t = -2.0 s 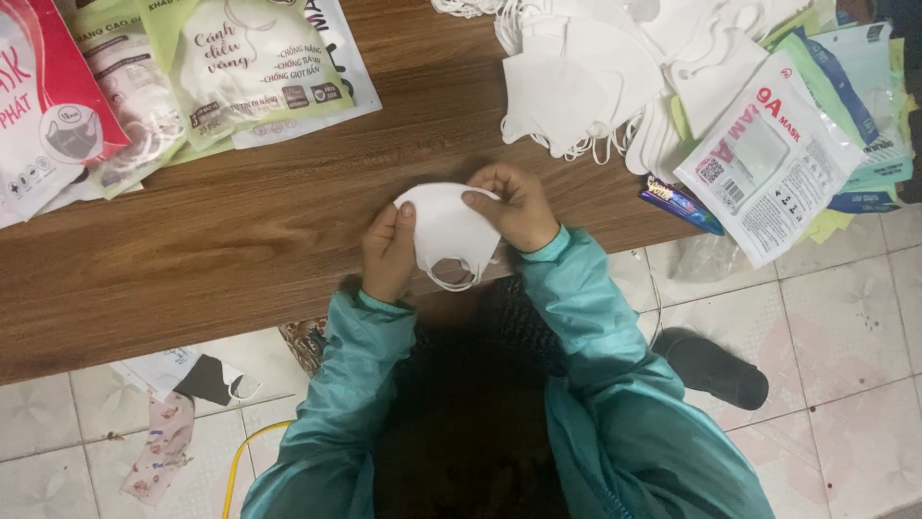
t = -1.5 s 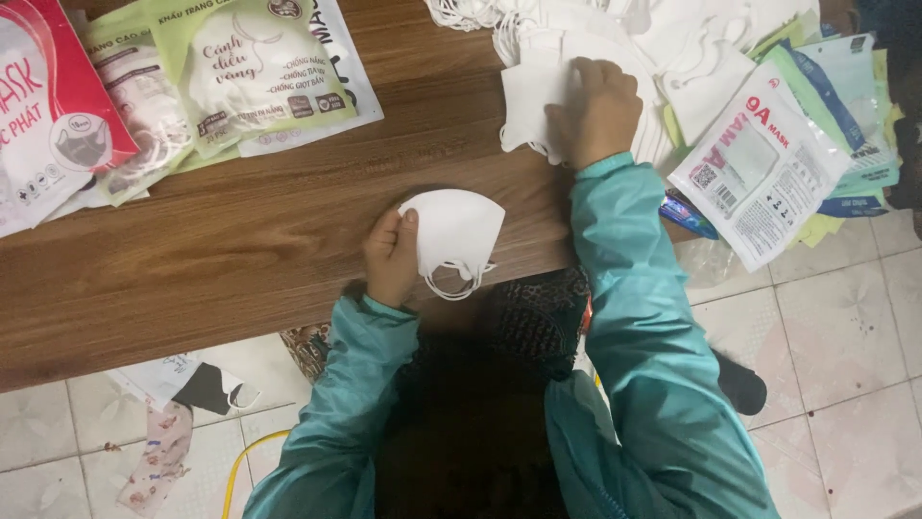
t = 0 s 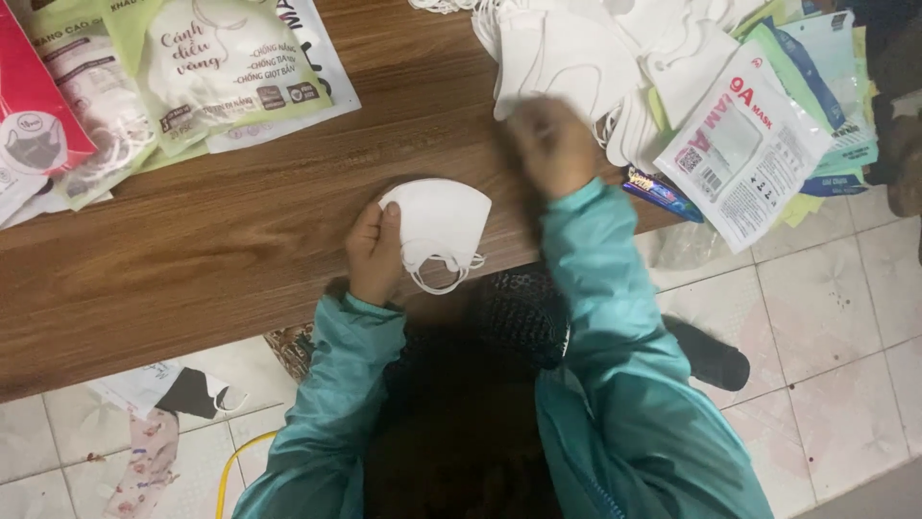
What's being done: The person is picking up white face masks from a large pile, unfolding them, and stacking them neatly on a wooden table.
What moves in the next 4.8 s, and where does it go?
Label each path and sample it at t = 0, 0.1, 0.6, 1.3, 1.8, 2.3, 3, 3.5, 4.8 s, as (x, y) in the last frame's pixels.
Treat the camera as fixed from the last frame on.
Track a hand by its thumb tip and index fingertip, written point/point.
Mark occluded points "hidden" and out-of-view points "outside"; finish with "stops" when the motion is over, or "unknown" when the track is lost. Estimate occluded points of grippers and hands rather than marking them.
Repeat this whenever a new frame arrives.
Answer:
stack of white face masks: (439, 221) (441, 220) (441, 220) (441, 221) (441, 222) (440, 222) (423, 228) (433, 234) (424, 236)
white face mask: (441, 219) (443, 219) (443, 219) (443, 220) (442, 220) (442, 220) (420, 221) hidden hidden
white face mask: hidden hidden (545, 64) (545, 64) (544, 58) (544, 57) (481, 205) (446, 227) hidden
white face mask: hidden hidden hidden hidden hidden hidden (485, 137) (495, 143) (465, 202)
right hand: (511, 118)/(517, 110) (562, 67)/(573, 60) (587, 77)/(608, 50) (574, 75)/(591, 46) (570, 71)/(581, 67) (577, 72)/(583, 63) (488, 199)/(487, 172) (454, 204)/(455, 189) (481, 187)/(487, 170)

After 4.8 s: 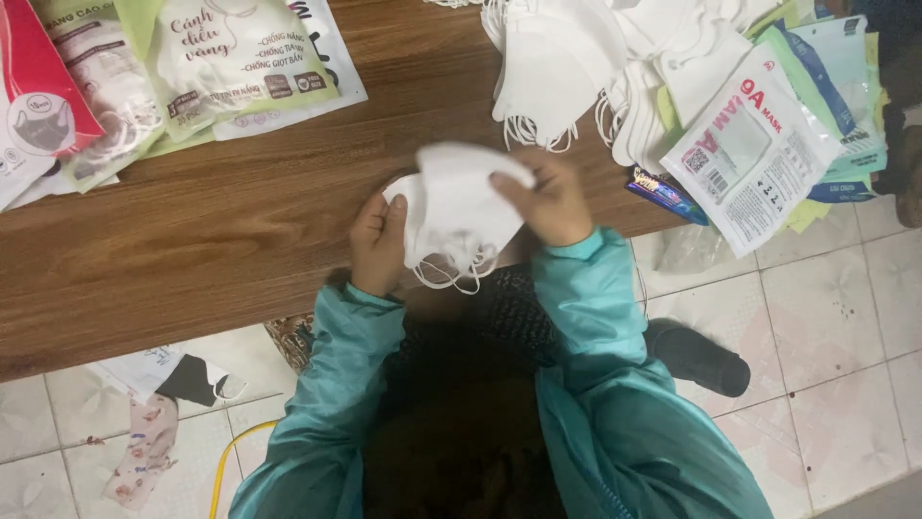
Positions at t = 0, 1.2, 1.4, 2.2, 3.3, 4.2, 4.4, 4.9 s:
stack of white face masks: (429, 228) (444, 217) (443, 216) (437, 220) (444, 217) stops
white face mask: (471, 195) (446, 214) (445, 213) hidden hidden hidden hidden hidden
white face mask: (550, 69) (544, 71) (527, 90) (441, 209) stops
right hand: (487, 180)/(495, 163) (550, 98)/(585, 56) (563, 78)/(568, 76) (461, 187)/(463, 181) (549, 70)/(572, 32) (561, 63)/(589, 39) (557, 72)/(581, 41) (568, 57)/(580, 60)

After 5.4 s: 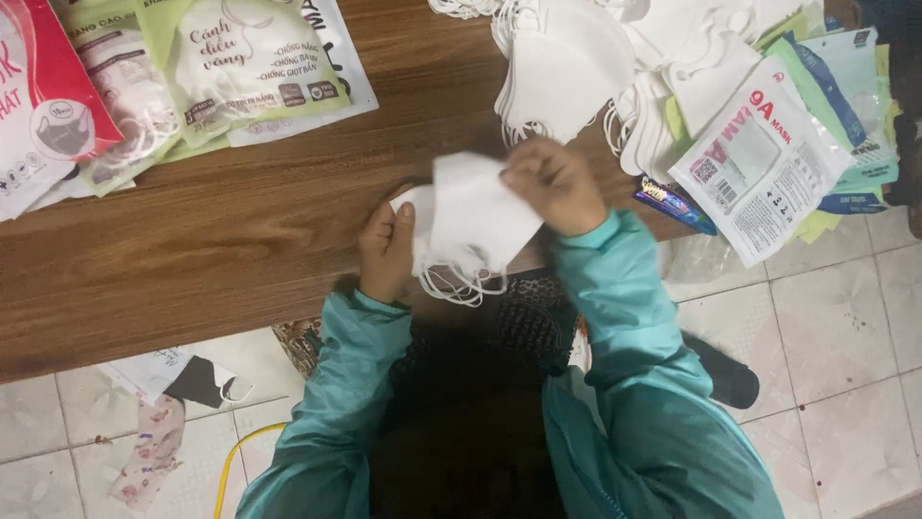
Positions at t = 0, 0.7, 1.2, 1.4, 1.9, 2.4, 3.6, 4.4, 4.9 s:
stack of white face masks: (431, 235) (449, 232) (456, 228) (455, 228) (460, 231) (440, 209) (457, 231) stops
white face mask: (481, 209) (453, 228) (458, 227) (457, 227) (461, 230) (442, 208) hidden hidden hidden
white face mask: (559, 81) (559, 81) (559, 81) (559, 81) (537, 92) (525, 106) (463, 234) (462, 233) hidden
white face mask: hidden hidden hidden hidden hidden hidden (531, 96) (532, 105) (464, 228)
left hand: (404, 206)/(410, 188) (396, 200)/(411, 187) (409, 212)/(378, 176) (414, 214)/(404, 183) (429, 217)/(426, 197) (412, 213)/(403, 190) (415, 210)/(419, 198) (414, 210)/(418, 199) (403, 206)/(419, 208)
right hand: (501, 173)/(503, 163) (468, 203)/(469, 198) (472, 175)/(478, 166) (529, 100)/(547, 78) (528, 112)/(561, 70) (542, 114)/(557, 89) (522, 122)/(544, 99) (559, 112)/(563, 105) (476, 216)/(482, 209)

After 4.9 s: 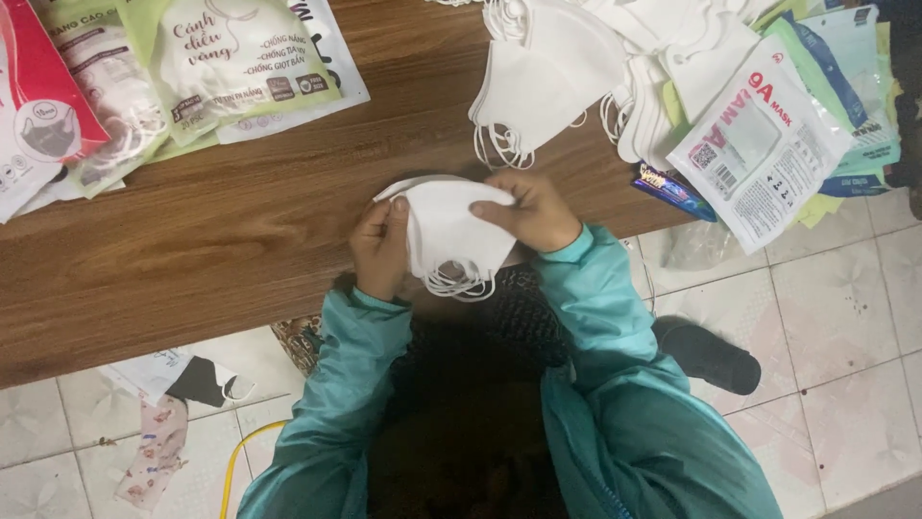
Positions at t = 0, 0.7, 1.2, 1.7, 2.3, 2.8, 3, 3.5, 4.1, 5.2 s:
white face mask: (530, 92) (530, 92) (530, 92) (533, 74) (455, 218) (448, 222) (451, 223) (454, 223) (454, 222) hidden
white face mask: hidden hidden hidden hidden (522, 93) (522, 93) (522, 93) (522, 93) (515, 98) (448, 218)
right hand: (471, 207)/(476, 200) (485, 165)/(491, 159) (530, 113)/(567, 66) (568, 90)/(570, 86) (478, 192)/(483, 186) (472, 201)/(475, 195) (473, 195)/(477, 187) (524, 108)/(560, 60) (561, 82)/(562, 81) (468, 187)/(465, 182)

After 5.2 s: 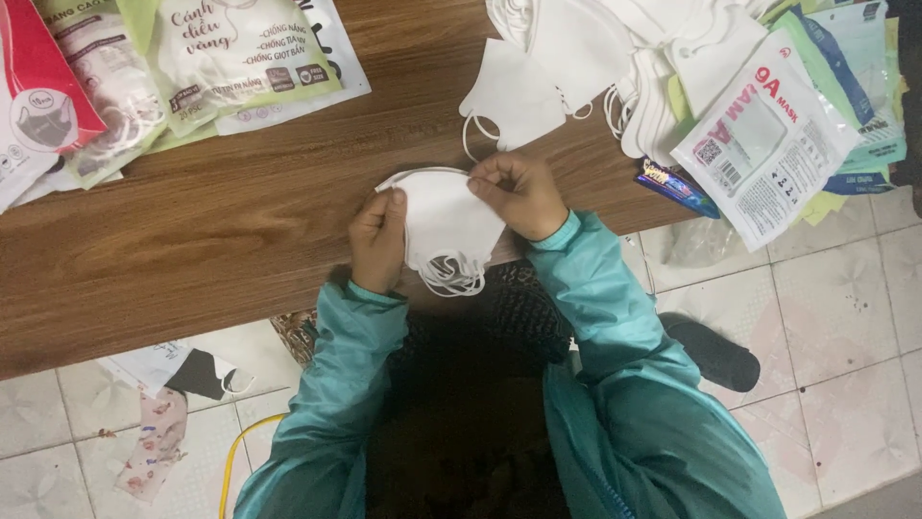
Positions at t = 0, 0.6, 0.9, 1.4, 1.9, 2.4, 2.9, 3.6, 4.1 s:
white face mask: (514, 94) (514, 94) (507, 90) (496, 151) (454, 214) (452, 219) (458, 217) (457, 217) hidden
white face mask: hidden hidden hidden (576, 48) (576, 48) (576, 48) (569, 46) (558, 47) (458, 211)
right hand: (471, 183)/(469, 178) (527, 98)/(551, 71) (535, 96)/(544, 82) (515, 140)/(517, 128) (468, 191)/(470, 189) (462, 198)/(464, 196) (588, 54)/(609, 19) (591, 45)/(590, 42) (479, 188)/(481, 184)

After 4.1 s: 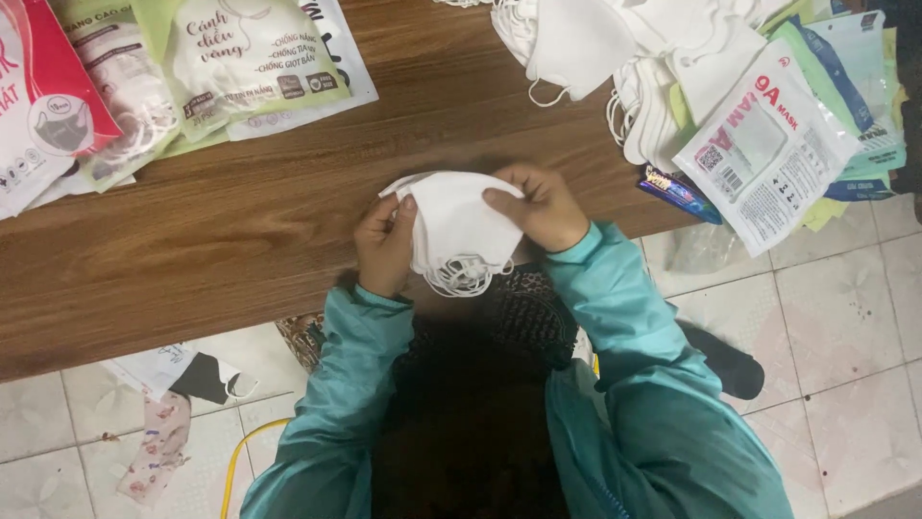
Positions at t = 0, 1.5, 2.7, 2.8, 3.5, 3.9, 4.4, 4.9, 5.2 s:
stack of white face masks: (451, 225) (460, 213) (467, 191) (468, 193) (519, 103) (514, 97) stops
white face mask: (579, 46) (539, 74) (401, 207) (380, 193) (426, 204) (428, 207) (424, 208) (418, 202) (389, 194)
white face mask: hidden hidden hidden hidden hidden hidden (511, 95) (515, 89) (461, 178)
left hand: (406, 197)/(413, 187) (413, 196)/(415, 191) (360, 188)/(361, 179) (347, 188)/(333, 170) (377, 196)/(372, 184) (381, 195)/(389, 189) (379, 192)/(382, 182) (368, 182)/(381, 179) (370, 177)/(378, 173)
right hand: (485, 193)/(487, 190) (576, 61)/(576, 60) (429, 251)/(440, 173) (427, 257)/(432, 178) (501, 172)/(515, 95) (535, 100)/(521, 85) (528, 105)/(553, 49) (541, 83)/(552, 71) (476, 156)/(484, 144)

